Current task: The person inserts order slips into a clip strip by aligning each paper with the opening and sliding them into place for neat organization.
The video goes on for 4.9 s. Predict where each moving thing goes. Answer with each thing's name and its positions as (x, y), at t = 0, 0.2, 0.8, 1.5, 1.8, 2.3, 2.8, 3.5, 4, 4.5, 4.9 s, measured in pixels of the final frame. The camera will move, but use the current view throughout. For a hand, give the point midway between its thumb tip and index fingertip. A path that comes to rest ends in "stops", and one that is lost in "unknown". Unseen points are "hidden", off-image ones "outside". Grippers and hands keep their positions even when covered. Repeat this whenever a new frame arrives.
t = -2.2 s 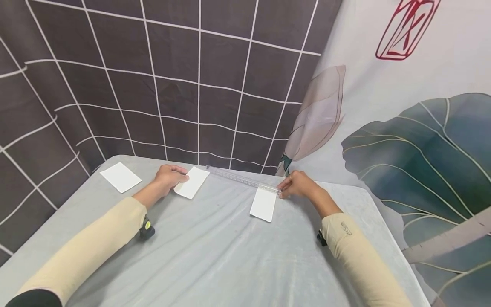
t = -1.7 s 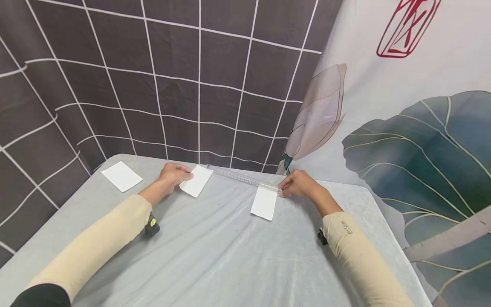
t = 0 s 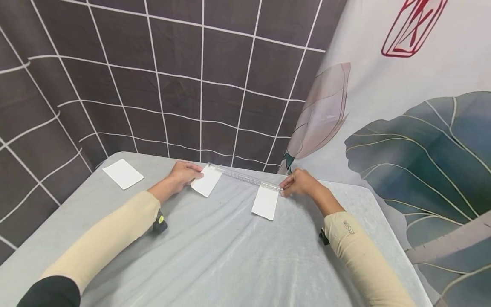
white paper order slip: (206, 181) (208, 181) (212, 182) (217, 184) (220, 185) (223, 185) (225, 186) (233, 189) (236, 189) (239, 189) (240, 190)
left hand: (205, 174) (206, 174) (211, 173) (216, 175) (219, 176) (222, 177) (224, 178) (231, 180) (234, 182) (236, 183) (238, 184)

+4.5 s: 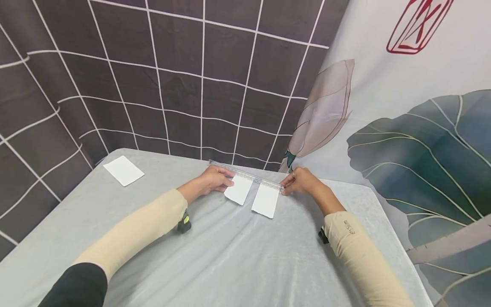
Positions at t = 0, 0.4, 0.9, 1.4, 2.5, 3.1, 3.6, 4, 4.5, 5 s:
left hand: (237, 181) (239, 182) (240, 183) (238, 182) (200, 175) (178, 169) (160, 167) (146, 166) (129, 169) (120, 175)

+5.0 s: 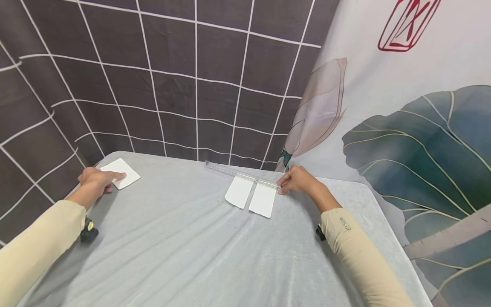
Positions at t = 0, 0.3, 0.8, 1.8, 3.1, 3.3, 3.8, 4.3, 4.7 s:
white paper order slip: (120, 173) (119, 173) (126, 175) (146, 172) (175, 176) (180, 175) (190, 177) (196, 178) (201, 179)
left hand: (116, 178) (113, 179) (117, 177) (140, 171) (172, 171) (177, 171) (188, 172) (194, 172) (199, 173)

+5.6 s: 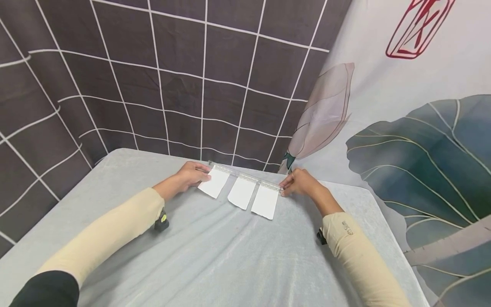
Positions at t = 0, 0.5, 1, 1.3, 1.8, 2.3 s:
left hand: (212, 175) (215, 176) (218, 176) (215, 173) (211, 163) unknown

